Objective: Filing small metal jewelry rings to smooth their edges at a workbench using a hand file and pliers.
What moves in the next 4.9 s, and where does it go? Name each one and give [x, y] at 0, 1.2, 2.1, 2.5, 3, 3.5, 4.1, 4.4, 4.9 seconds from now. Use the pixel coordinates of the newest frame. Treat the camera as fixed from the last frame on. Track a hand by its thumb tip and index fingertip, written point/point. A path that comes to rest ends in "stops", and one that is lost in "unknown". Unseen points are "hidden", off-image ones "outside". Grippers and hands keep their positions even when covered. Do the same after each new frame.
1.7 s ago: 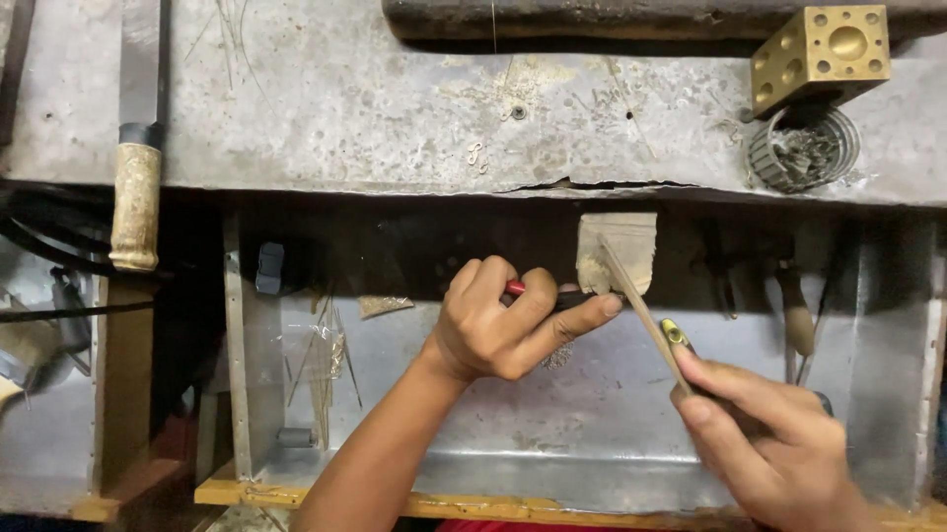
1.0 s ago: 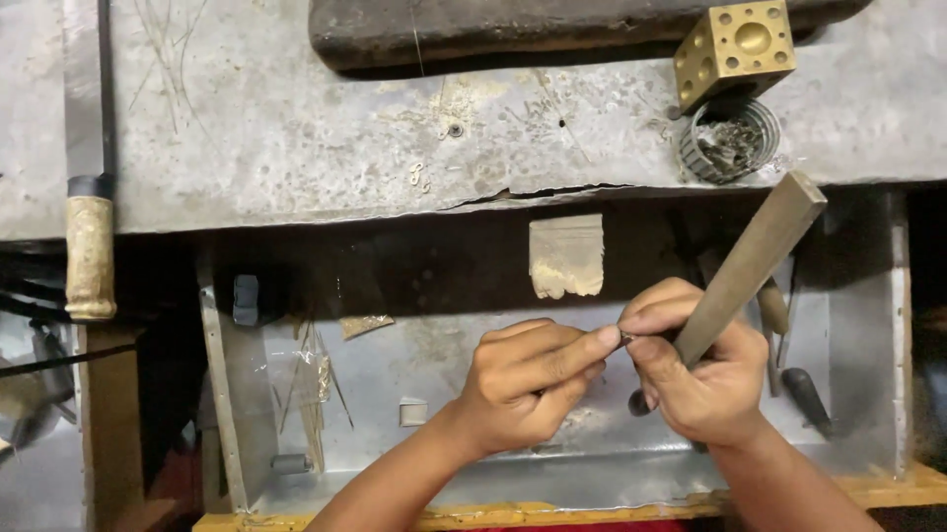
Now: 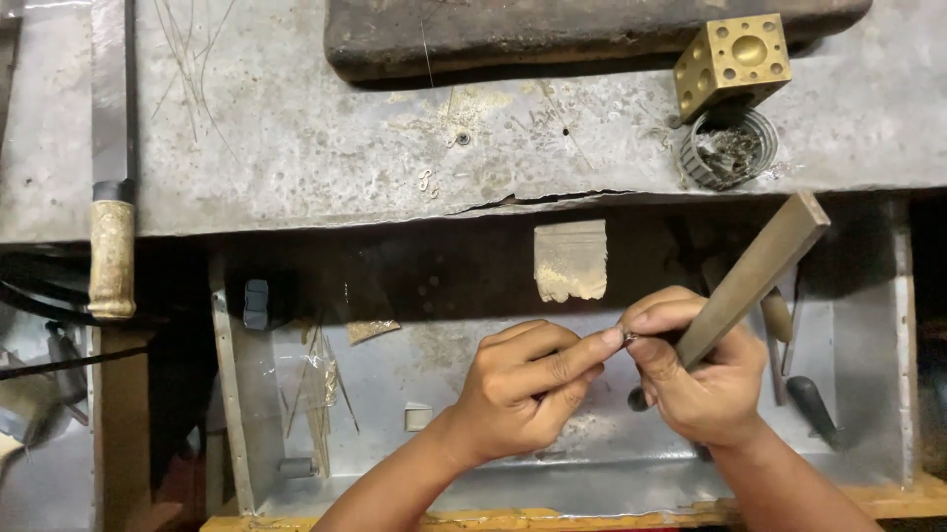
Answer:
long flat hand file: [729, 300] [701, 292] [575, 290] [724, 293] [714, 278] [657, 323] [590, 303] [638, 340] [578, 292]
red-handled pliers: [559, 365] [540, 347] [505, 317] [550, 361] [551, 373] [513, 324] [509, 312] stops
small metal ring: [629, 338] [610, 322] [615, 332] [617, 336] [623, 348] [576, 297] [577, 297] [578, 297] hidden
left hand: [592, 360]/[616, 338] [557, 344]/[593, 327] [535, 309]/[574, 297] [575, 362]/[597, 335] [579, 369]/[606, 344] [528, 310]/[574, 307] [544, 301]/[580, 297] [545, 299]/[581, 300] [546, 301]/[574, 297]
right hand: [641, 343]/[640, 330] [657, 356]/[642, 289] [621, 358]/[611, 301] [637, 341]/[621, 327] [636, 342]/[631, 334] [688, 400]/[668, 323] [638, 376]/[625, 322] [690, 417]/[666, 357] [637, 363]/[622, 311]

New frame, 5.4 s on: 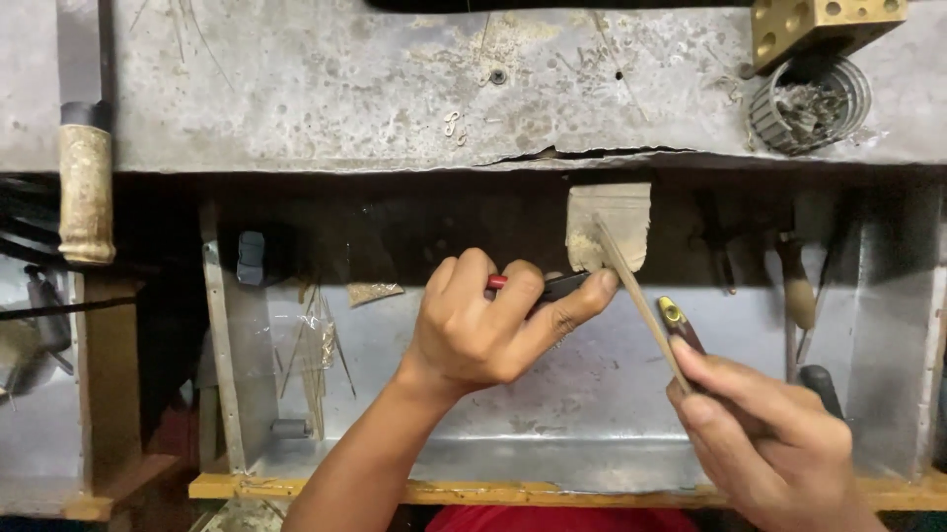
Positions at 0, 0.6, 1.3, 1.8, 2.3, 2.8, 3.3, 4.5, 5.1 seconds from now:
long flat hand file: [653, 325] [675, 370] [740, 260] [789, 281] [847, 313] [858, 313] [772, 265] [681, 310] [620, 264]
red-handled pliers: [530, 287] [529, 286] [572, 337] [584, 356] [581, 363] [581, 372] [561, 321] [537, 276] [531, 282]
small metal ring: hidden [615, 270] [654, 312] [665, 329] [669, 336] [676, 333] [647, 300] [615, 274] [613, 274]
left hand: [572, 271]/[616, 272] [541, 270]/[618, 272] [594, 329]/[631, 310] [622, 362]/[650, 328] [624, 359]/[657, 331] [607, 372]/[663, 330] [585, 324]/[629, 305] [567, 270]/[611, 282] [568, 277]/[614, 279]
right hand: [690, 405]/[682, 347] [707, 441]/[691, 376] [670, 328]/[665, 296] [678, 335]/[681, 323] [681, 342]/[692, 339] [686, 338]/[702, 337] [703, 349]/[695, 264] [719, 391]/[701, 330] [669, 343]/[664, 289]

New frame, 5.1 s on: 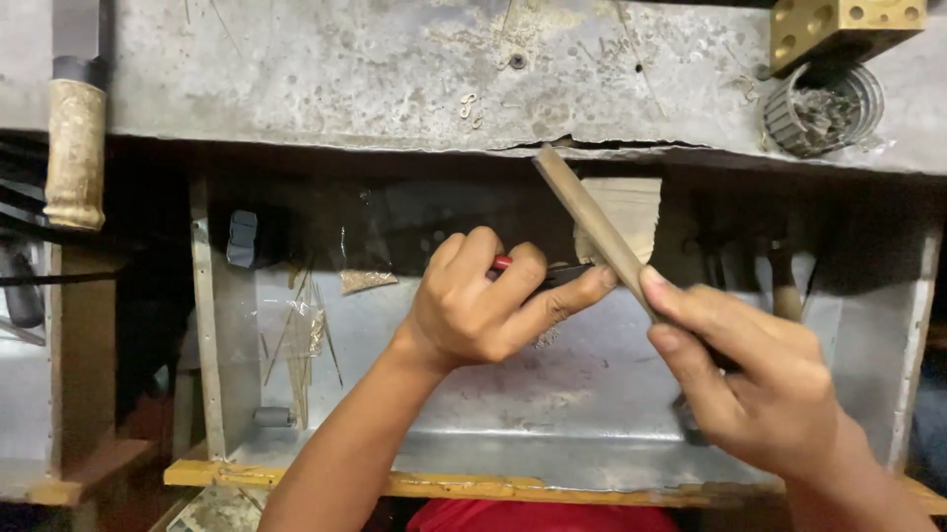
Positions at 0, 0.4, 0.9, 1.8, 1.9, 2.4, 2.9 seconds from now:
long flat hand file: [620, 257] [678, 350] [637, 251] [691, 315] [685, 358] [631, 253] [637, 303]
left hand: [569, 267]/[617, 270] [581, 270]/[615, 267] [580, 269]/[615, 270] [591, 264]/[616, 271] [589, 264]/[617, 270] [585, 262]/[606, 267] [599, 282]/[606, 269]
right hand: [665, 337]/[662, 283] [703, 418]/[696, 364] [679, 338]/[680, 284] [716, 387]/[715, 333] [705, 417]/[704, 361] [673, 336]/[670, 281] [693, 389]/[692, 352]

